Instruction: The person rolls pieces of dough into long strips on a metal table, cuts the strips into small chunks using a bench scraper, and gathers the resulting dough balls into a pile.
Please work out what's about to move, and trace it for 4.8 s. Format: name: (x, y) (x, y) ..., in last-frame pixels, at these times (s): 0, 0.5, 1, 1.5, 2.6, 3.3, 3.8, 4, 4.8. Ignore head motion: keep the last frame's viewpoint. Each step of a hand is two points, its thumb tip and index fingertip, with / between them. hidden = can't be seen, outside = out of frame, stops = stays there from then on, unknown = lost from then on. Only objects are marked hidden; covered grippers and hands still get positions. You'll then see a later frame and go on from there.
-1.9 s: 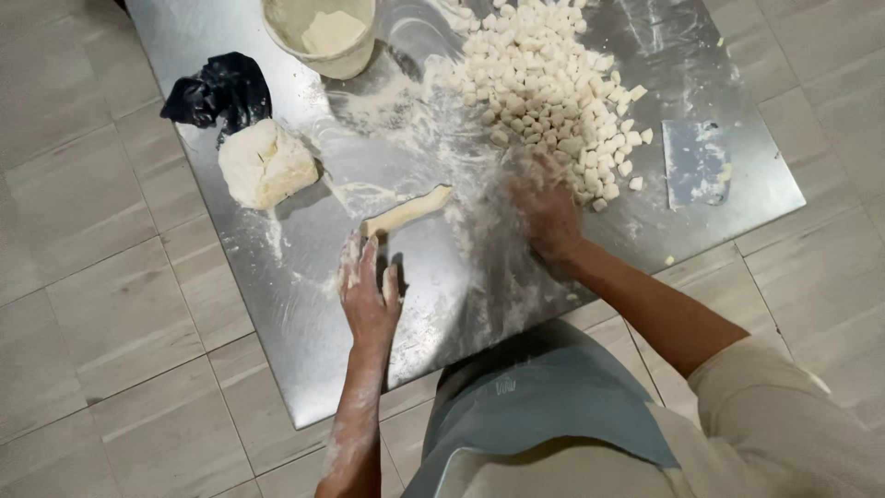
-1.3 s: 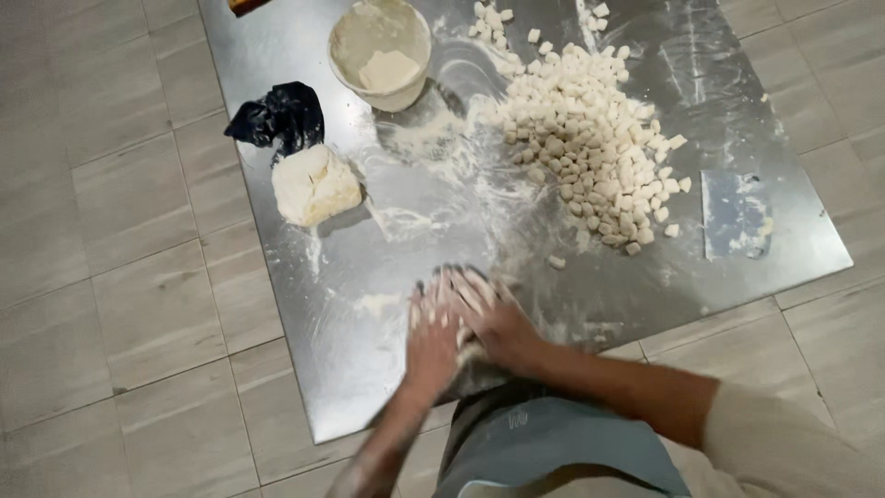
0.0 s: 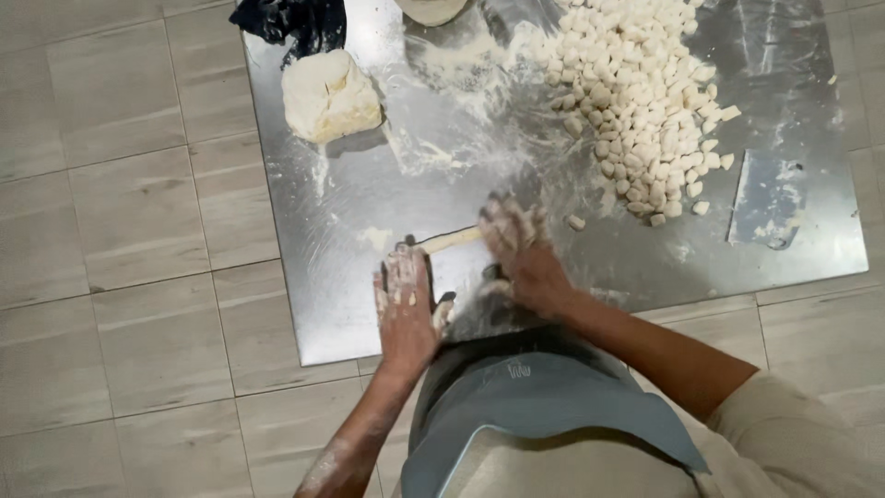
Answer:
gray-blue bench scraper: (767, 199) (767, 199) (767, 199) (767, 199) (767, 199) (767, 199) (767, 199) (767, 199) (771, 181)
strip of dough: (449, 239) (448, 225) (434, 228) (429, 198) (432, 239) (475, 213) (456, 224) (463, 236) (468, 196)
left hand: (460, 307)/(423, 261) (438, 280)/(408, 230) (421, 280)/(373, 229) (402, 195)/(336, 167) (384, 271)/(344, 236) (469, 227)/(467, 210) (466, 233)/(441, 187) (485, 286)/(450, 234) (491, 222)/(500, 155)
right hand: (466, 294)/(470, 217) (444, 288)/(438, 225) (448, 283)/(452, 220) (450, 190)/(449, 133) (483, 268)/(483, 219) (501, 213)/(503, 202) (429, 245)/(435, 180) (456, 295)/(463, 220) (741, 186)/(788, 195)

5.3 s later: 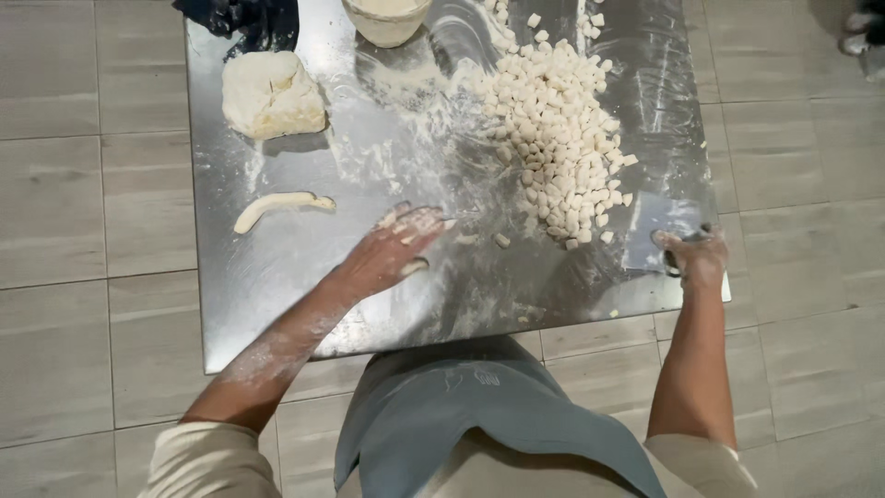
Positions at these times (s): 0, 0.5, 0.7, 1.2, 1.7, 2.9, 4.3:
gray-blue bench scraper: (661, 231) (449, 225) (439, 219) (419, 225) (395, 242) (390, 232) (571, 192)
strip of dough: (431, 230) (401, 235) (408, 234) (388, 242) (376, 249) (352, 263) hidden
left hand: (438, 272)/(456, 230) (446, 227)/(448, 217) (427, 240)/(429, 226) (381, 260)/(375, 246) (378, 265)/(367, 252) (373, 271)/(355, 251) (353, 211)/(352, 165)
right hand: (662, 236)/(711, 225) (467, 245)/(476, 225) (465, 234)/(473, 216) (454, 247)/(460, 216) (432, 272)/(436, 233) (418, 249)/(434, 235) (580, 208)/(589, 177)

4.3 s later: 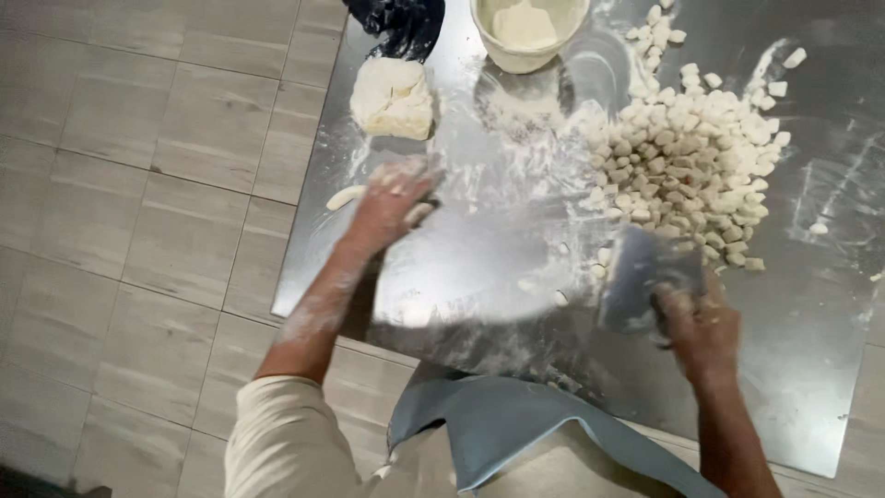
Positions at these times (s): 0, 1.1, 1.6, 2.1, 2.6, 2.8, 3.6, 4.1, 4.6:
gray-blue bench scraper: (650, 281) (484, 246) (458, 249) (434, 260) (417, 255) (413, 249) (706, 325) (711, 201) (772, 176)
strip of dough: (362, 191) (433, 250) (414, 257) (398, 260) (392, 264) (390, 262) hidden hidden hidden
pile of small dough chunks: (687, 166) (687, 166) (687, 166) (687, 166) (687, 166) (687, 166) (671, 195) (687, 157) (679, 165)
left hand: (433, 217)/(445, 176) (430, 265)/(427, 246) (419, 267)/(411, 250) (416, 266)/(407, 254) (416, 266)/(409, 254) (416, 263)/(408, 251) (582, 205)/(580, 179) (623, 198)/(626, 181) (590, 129)/(611, 136)
right hand: (665, 296)/(693, 263) (493, 279)/(503, 250) (470, 278)/(477, 255) (444, 286)/(452, 264) (427, 282)/(435, 267) (420, 278)/(432, 262) (698, 342)/(727, 308) (715, 233)/(727, 242) (760, 179)/(780, 170)

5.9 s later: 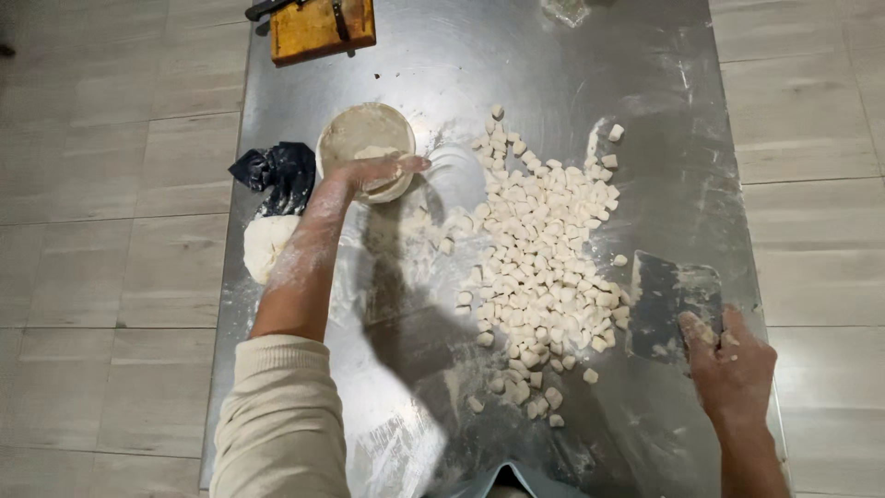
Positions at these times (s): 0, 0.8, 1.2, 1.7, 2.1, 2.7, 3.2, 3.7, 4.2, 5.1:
gray-blue bench scraper: (673, 307) (668, 331) (565, 279) (714, 167) (587, 192) (561, 110) (532, 166) (542, 261) (728, 320) (445, 369)
large block of dough: (271, 248) (271, 248) (271, 248) (271, 248) (271, 248) (271, 248) (271, 248) (271, 248) (271, 248) (294, 279)
pile of small dough chunks: (542, 263) (542, 263) (536, 268) (537, 265) (534, 262) (544, 270) (536, 269) (534, 302) (541, 298) (541, 298)
left hand: (429, 167)/(407, 162) (446, 308)/(455, 294) (482, 247)/(516, 259) (429, 265)/(434, 256) (457, 232)/(479, 225) (487, 218)/(505, 219) (407, 363)/(419, 347) (455, 307)/(485, 318) (421, 287)/(400, 283) (310, 266)/(280, 247)
right hand: (689, 328)/(721, 312) (679, 338)/(703, 328) (565, 325)/(577, 295) (720, 175)/(733, 167) (566, 201)/(569, 182) (580, 113)/(580, 94) (520, 187)/(514, 172) (554, 278)/(533, 253) (754, 334)/(769, 328) (472, 366)/(493, 328)

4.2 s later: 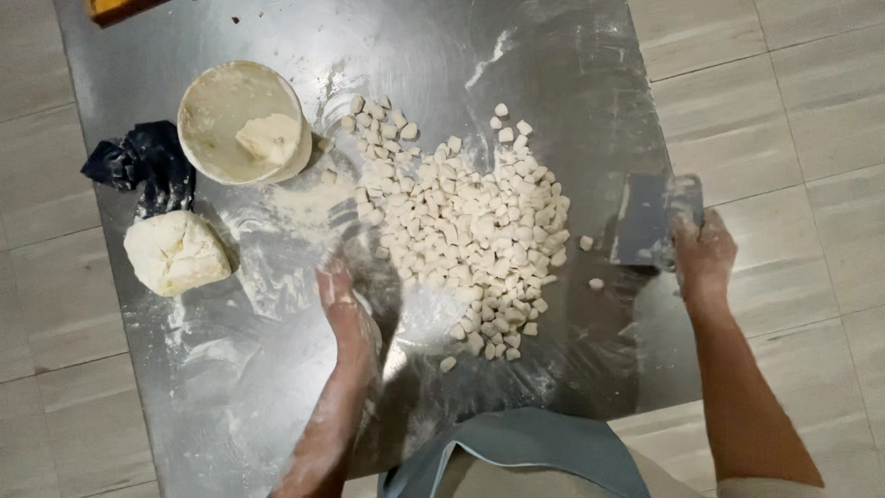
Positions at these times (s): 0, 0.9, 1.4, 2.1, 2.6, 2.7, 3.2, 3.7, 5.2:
gray-blue bench scraper: (655, 220) (407, 317) (256, 312) (404, 303) (625, 340) (611, 341) (603, 349) stops
large block of dough: (177, 252) (203, 282) (227, 341) (198, 342) (200, 337) (200, 337) (200, 337) (181, 292) (190, 282)
elongated piece of dough: hidden hidden hidden (292, 319) (315, 301) (315, 308) (382, 303) (306, 303) (274, 398)
left hand: (346, 258)/(326, 257) (218, 262)/(177, 247) (245, 325)/(228, 311) (240, 317)/(208, 286) (346, 305)/(328, 298) (327, 303)/(326, 291) (291, 383)/(294, 349) (242, 311)/(210, 268) (231, 378)/(302, 378)
right hand: (679, 228)/(692, 219) (421, 325)/(433, 282) (279, 348)/(288, 327) (403, 315)/(449, 285) (648, 352)/(664, 355) (621, 352)/(660, 350) (388, 332)/(374, 321) (279, 361)/(274, 310) (242, 424)/(256, 398)

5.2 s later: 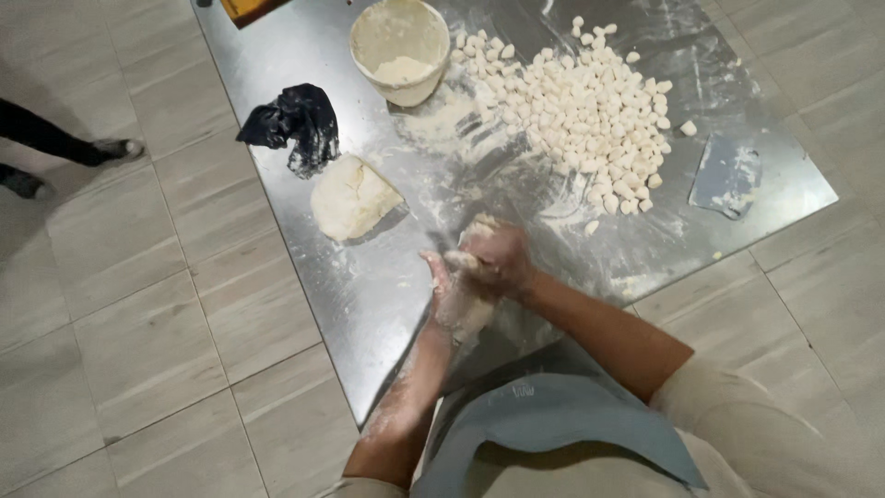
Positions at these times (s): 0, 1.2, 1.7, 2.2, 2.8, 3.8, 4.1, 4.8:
elongated piece of dough: (477, 246) (455, 211) (472, 269) (480, 271) (510, 274) (485, 286) (477, 223) (477, 226)
left hand: (429, 247)/(486, 240) (389, 351)/(373, 316) (498, 308)/(471, 251) (484, 303)/(474, 270) (448, 189)/(432, 162) (513, 329)/(484, 290) (507, 223)/(467, 184) (493, 254)/(454, 200)
right hand: (454, 274)/(454, 260) (402, 206)/(413, 152) (443, 288)/(447, 246) (477, 294)/(471, 267) (481, 318)/(472, 263) (485, 345)/(485, 304) (466, 231)/(465, 215) (481, 249)/(477, 192)

